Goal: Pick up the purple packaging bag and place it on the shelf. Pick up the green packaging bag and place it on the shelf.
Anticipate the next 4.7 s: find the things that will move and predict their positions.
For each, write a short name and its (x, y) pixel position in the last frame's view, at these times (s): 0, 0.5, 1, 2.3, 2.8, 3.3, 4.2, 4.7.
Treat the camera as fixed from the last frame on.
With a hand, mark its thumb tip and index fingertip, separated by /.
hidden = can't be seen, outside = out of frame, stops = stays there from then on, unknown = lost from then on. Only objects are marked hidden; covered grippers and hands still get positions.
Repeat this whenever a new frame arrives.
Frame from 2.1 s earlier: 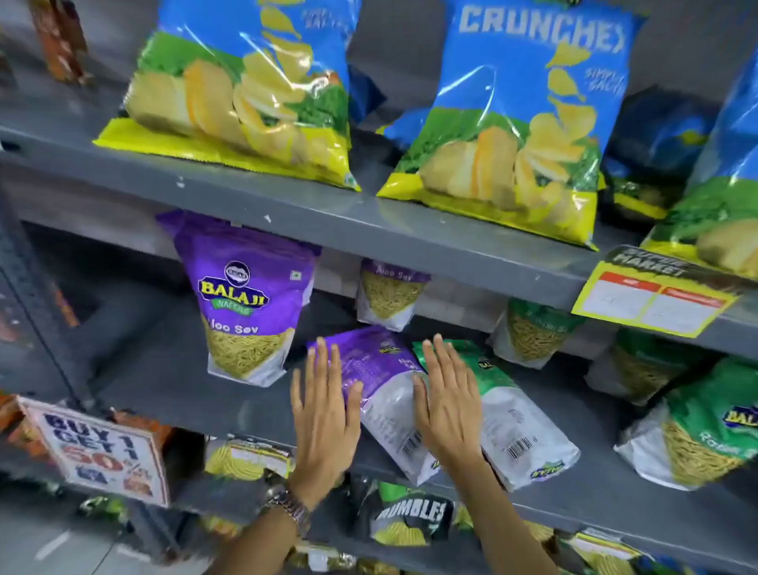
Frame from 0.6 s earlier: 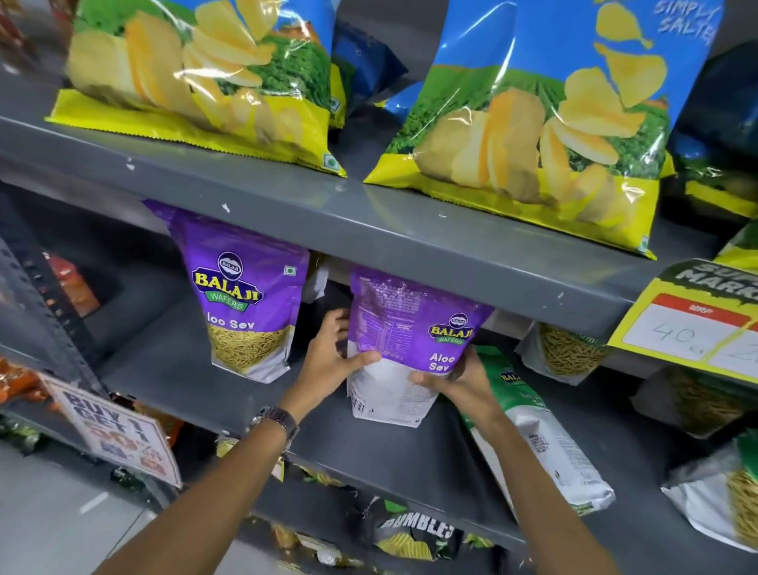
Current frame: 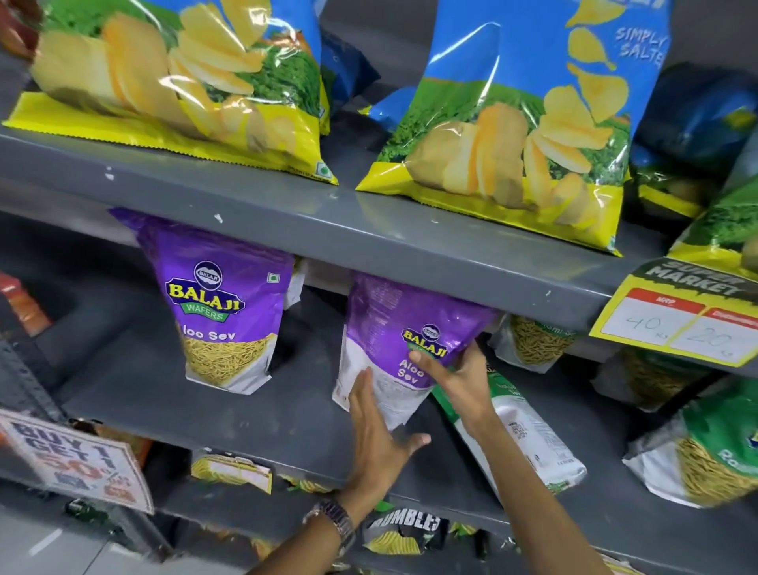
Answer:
purple Balaji Aloo Sev bag: (400, 350) (380, 352) (378, 344) (381, 349) stops
green Balaji Ratlami Sev bag: (519, 427) (519, 427) (519, 427) (505, 422) (597, 406) (611, 407) (624, 421) (612, 411)
left hand: (433, 439)/(369, 371) (379, 396)/(349, 344) (345, 384)/(331, 346) (494, 428)/(486, 427) (559, 421)/(534, 381) (581, 445)/(551, 405) (615, 463)/(558, 391) (577, 443)/(527, 377)
right hand: (410, 357)/(430, 332) (414, 353)/(434, 325) (398, 351)/(428, 332) (519, 413)/(521, 431) (592, 435)/(599, 402) (623, 396)/(627, 364) (640, 421)/(665, 397) (607, 428)/(625, 404)

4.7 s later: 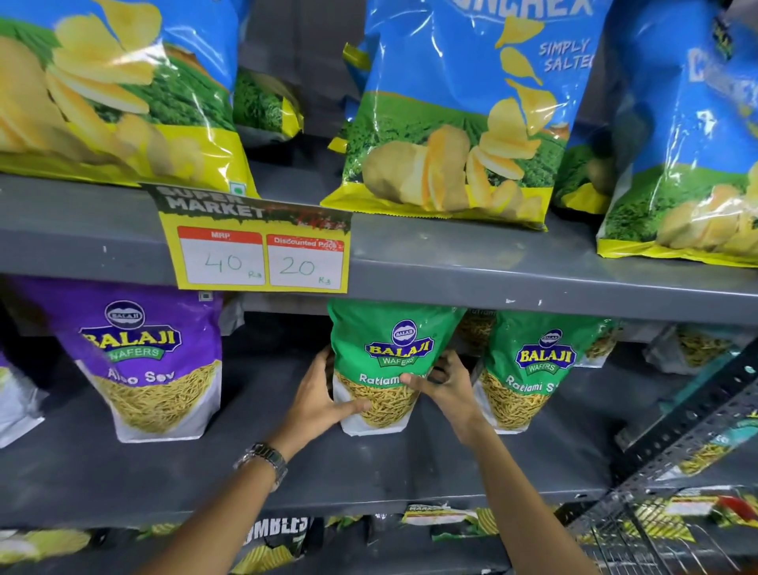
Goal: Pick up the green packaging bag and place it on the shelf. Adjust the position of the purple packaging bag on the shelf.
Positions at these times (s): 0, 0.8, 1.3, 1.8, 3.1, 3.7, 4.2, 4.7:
purple Balaji Aloo Sev bag: (140, 356) (140, 356) (140, 356) (140, 356) (140, 356) (140, 356) (140, 352) (127, 389)
green Balaji Ratlami Sev bag: (388, 365) (393, 362) (393, 362) (393, 362) (418, 409) (425, 414) stops
green Balaji Ratlami Sev bag: (533, 368) (537, 378) (556, 387) (577, 406) (560, 423) stops
left hand: (374, 404)/(338, 351) (496, 378)/(470, 348) (523, 401)/(506, 372) (539, 440)/(519, 394) (360, 423)/(356, 412) (130, 440)/(112, 428) (87, 387)/(94, 377) (63, 425)/(54, 425)
right hand: (403, 382)/(424, 355) (584, 354)/(578, 354) (583, 382)/(577, 391) (618, 412)/(625, 415) (455, 428)/(452, 419) (249, 407)/(256, 394) (209, 380)/(197, 373) (199, 411)/(188, 418)

